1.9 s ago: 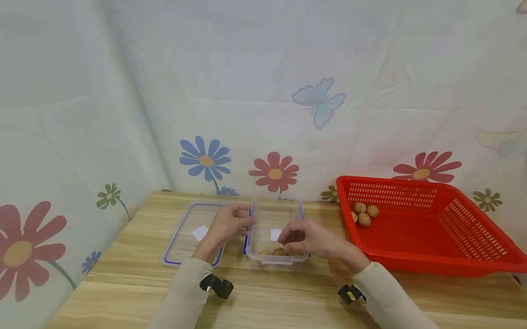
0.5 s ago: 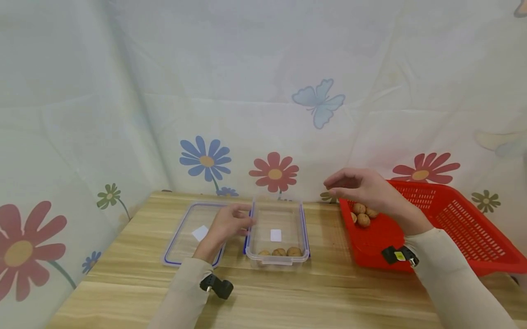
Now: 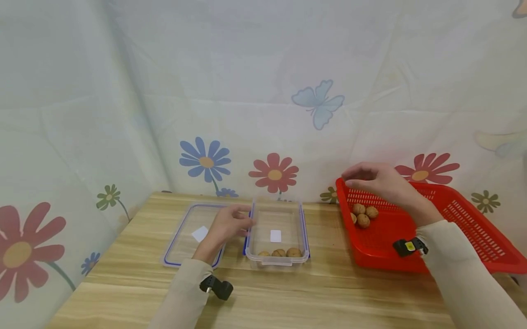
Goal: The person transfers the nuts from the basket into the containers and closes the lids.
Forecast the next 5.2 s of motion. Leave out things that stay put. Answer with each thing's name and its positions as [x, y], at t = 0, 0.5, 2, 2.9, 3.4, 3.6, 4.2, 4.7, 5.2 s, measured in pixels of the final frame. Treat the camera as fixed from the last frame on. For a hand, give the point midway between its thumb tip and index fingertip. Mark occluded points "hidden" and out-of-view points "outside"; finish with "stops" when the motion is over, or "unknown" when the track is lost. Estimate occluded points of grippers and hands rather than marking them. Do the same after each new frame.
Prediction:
brown walnut: [371, 212] [371, 212] [371, 212] [371, 212] [372, 212] [372, 212] [373, 216] [370, 206] [362, 194]
right hand: [337, 182] [347, 181] [353, 200] [355, 205] [358, 207] [360, 209] [361, 214] [359, 204] [352, 192]

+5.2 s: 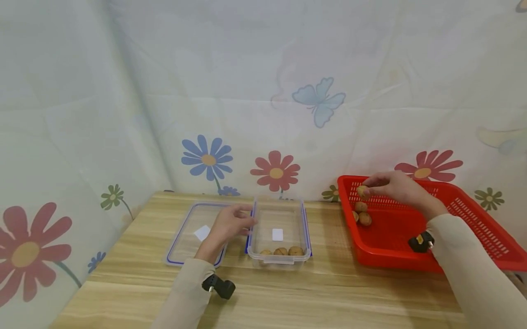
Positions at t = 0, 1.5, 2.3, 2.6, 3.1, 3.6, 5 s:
brown walnut: [363, 192] [318, 194] [292, 212] [284, 218] [273, 228] [271, 232] [274, 244]
right hand: [354, 189] [313, 191] [288, 209] [280, 215] [268, 224] [265, 228] [264, 236]

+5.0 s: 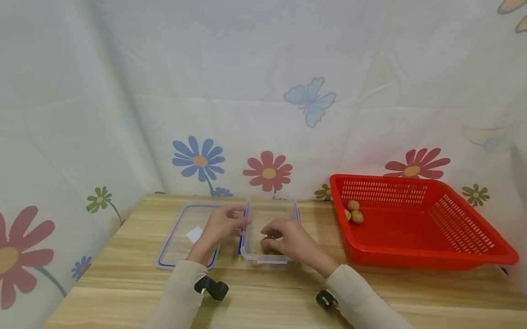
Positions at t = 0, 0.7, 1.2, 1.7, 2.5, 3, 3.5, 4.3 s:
right hand: [257, 236] [260, 231] [268, 215] [280, 199] [304, 178] [321, 171] [333, 170] [342, 181]

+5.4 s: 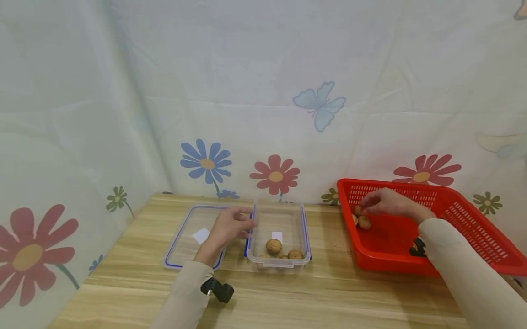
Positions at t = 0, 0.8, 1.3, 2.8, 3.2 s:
brown walnut: [364, 222] [364, 223] [364, 227] [347, 193] [330, 193]
right hand: [353, 210] [351, 221] [352, 223] [337, 190] [323, 191]

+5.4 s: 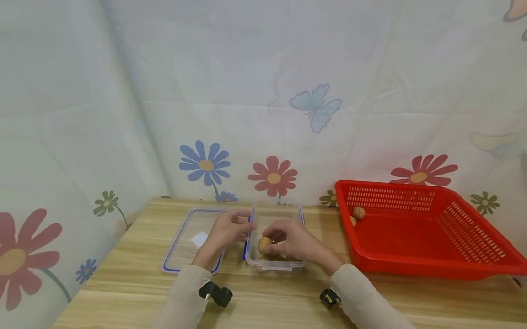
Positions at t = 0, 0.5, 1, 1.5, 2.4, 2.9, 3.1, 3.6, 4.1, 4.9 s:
right hand: [258, 241] [258, 244] [259, 240] [268, 222] [309, 187] [327, 182] [333, 182] [343, 183] [347, 192] [348, 208]

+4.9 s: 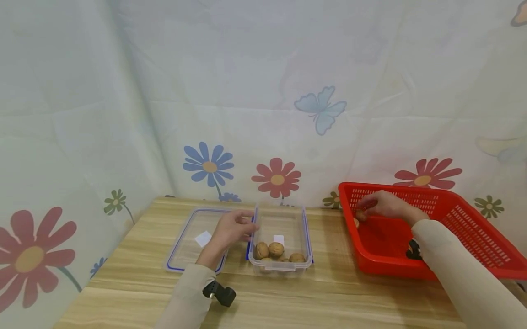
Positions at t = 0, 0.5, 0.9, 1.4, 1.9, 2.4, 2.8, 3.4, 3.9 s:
brown walnut: [361, 215] [365, 219] [366, 222] [365, 208] [361, 192] [349, 183] [336, 185] [309, 206] [295, 225]
right hand: [351, 210] [352, 218] [353, 220] [352, 206] [350, 191] [341, 181] [328, 185] [303, 205] [288, 221]

